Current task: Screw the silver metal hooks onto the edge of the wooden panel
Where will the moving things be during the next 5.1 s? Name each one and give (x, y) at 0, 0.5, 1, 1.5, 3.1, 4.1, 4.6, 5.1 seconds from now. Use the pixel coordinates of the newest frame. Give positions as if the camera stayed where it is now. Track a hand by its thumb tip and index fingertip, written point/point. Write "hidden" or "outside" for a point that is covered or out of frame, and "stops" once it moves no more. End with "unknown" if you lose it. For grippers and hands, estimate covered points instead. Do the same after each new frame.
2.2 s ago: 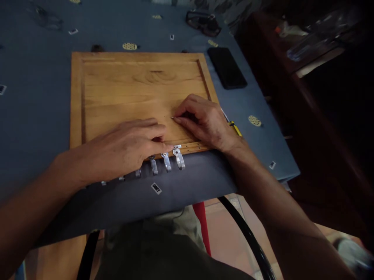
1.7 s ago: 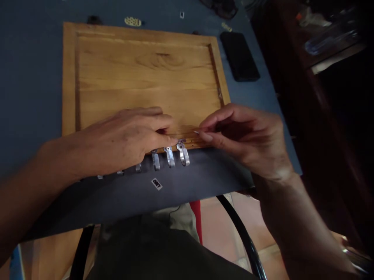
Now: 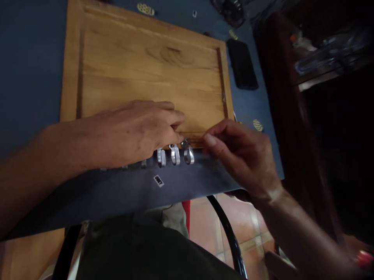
yellow and black screwdriver: (237, 121) (237, 121) (237, 121) (237, 121) (292, 139) (291, 135) (288, 135) (280, 124)
small metal screw: (184, 144) (184, 144) (184, 144) (184, 144) (192, 145) (194, 146) (192, 148) (188, 148)
left hand: (174, 143)/(169, 151) (172, 142)/(165, 152) (166, 136)/(165, 149) (167, 138)/(165, 152) (178, 139)/(171, 153) (171, 137)/(173, 153) stops
right hand: (195, 140)/(205, 147) (185, 162)/(197, 171) (185, 168)/(192, 152) (184, 168)/(184, 146) unknown

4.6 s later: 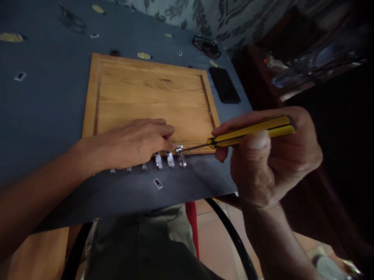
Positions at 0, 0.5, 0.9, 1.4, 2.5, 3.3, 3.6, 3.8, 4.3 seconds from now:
yellow and black screwdriver: (237, 137) (231, 131) (231, 135) (225, 135) (226, 144) (230, 159) (229, 162) (231, 164) (233, 167)
small metal screw: (179, 151) (176, 152) (175, 152) (173, 154) (174, 160) (176, 172) stops
left hand: (166, 145)/(171, 155) (164, 146)/(167, 158) (163, 147)/(168, 156) (165, 146)/(167, 155) (160, 143)/(168, 153) (157, 144)/(173, 150) stops
right hand: (249, 129)/(231, 131) (255, 122)/(240, 108) (252, 131)/(258, 109) (263, 123)/(251, 104) (262, 136)/(253, 105) unknown

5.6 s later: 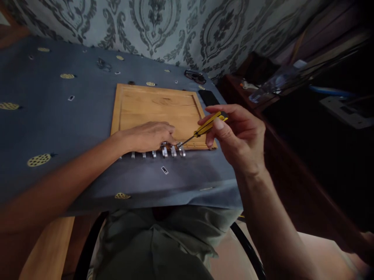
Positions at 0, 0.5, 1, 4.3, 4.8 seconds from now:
yellow and black screwdriver: (204, 128) (208, 125) (214, 119) (213, 124) (210, 124)
small metal screw: (179, 146) (182, 137) (182, 132) (178, 142) (177, 140)
left hand: (162, 141)/(173, 149) (170, 142)/(173, 151) (172, 142)/(173, 151) (169, 141)/(169, 146) unknown
right hand: (210, 122)/(208, 114) (206, 124)/(208, 119) (215, 114)/(209, 115) (209, 119)/(211, 121) (200, 128)/(201, 124)

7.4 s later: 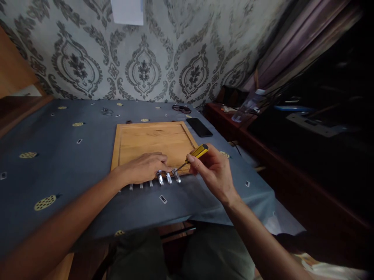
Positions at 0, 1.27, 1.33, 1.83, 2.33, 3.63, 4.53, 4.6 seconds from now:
yellow and black screwdriver: (192, 157) (189, 152) (189, 152) (188, 151) (189, 153) (190, 152) (201, 149) (200, 149)
small metal screw: (174, 171) (171, 164) (171, 164) (168, 167) (169, 169) (170, 168) (176, 165) (175, 165)
left hand: (157, 168)/(170, 176) (169, 174)/(172, 179) (168, 172)/(172, 178) (167, 173)/(171, 178) (162, 170)/(168, 178) (168, 173)/(165, 182) stops
right hand: (186, 155)/(194, 159) (184, 154)/(189, 150) (184, 154)/(190, 149) (185, 153)/(184, 146) (188, 152)/(186, 147) (182, 159)/(181, 155) (194, 151)/(193, 148) (193, 151)/(191, 147)

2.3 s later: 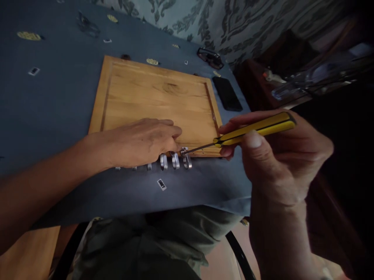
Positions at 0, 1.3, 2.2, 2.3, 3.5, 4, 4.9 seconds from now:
yellow and black screwdriver: (240, 135) (238, 133) (263, 129) (259, 130) (243, 123) (245, 126) (231, 128)
small metal screw: (184, 152) (185, 151) (193, 148) (192, 149) (185, 149) (189, 149) (185, 158)
left hand: (166, 146)/(171, 158) (174, 151)/(167, 160) (178, 150)/(180, 156) (177, 152)/(179, 157) (178, 155)/(176, 157) (182, 151)/(177, 158) (160, 143)/(174, 153)
right hand: (237, 132)/(235, 119) (212, 141)/(216, 134) (243, 131)/(243, 123) (239, 130)/(238, 122) (212, 129)/(218, 137) (245, 121)/(244, 110) (229, 118)/(225, 115)

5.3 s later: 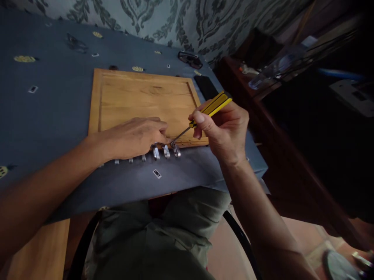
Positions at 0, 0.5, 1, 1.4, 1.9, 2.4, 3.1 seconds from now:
yellow and black screwdriver: (202, 117) (207, 116) (204, 115) (205, 116) (205, 115) (207, 133) (196, 139)
right hand: (191, 115)/(195, 118) (191, 115)/(194, 122) (190, 119)/(194, 122) (185, 119)/(193, 123) (189, 121)/(196, 125) (200, 127)/(189, 139) (188, 134)/(183, 146)

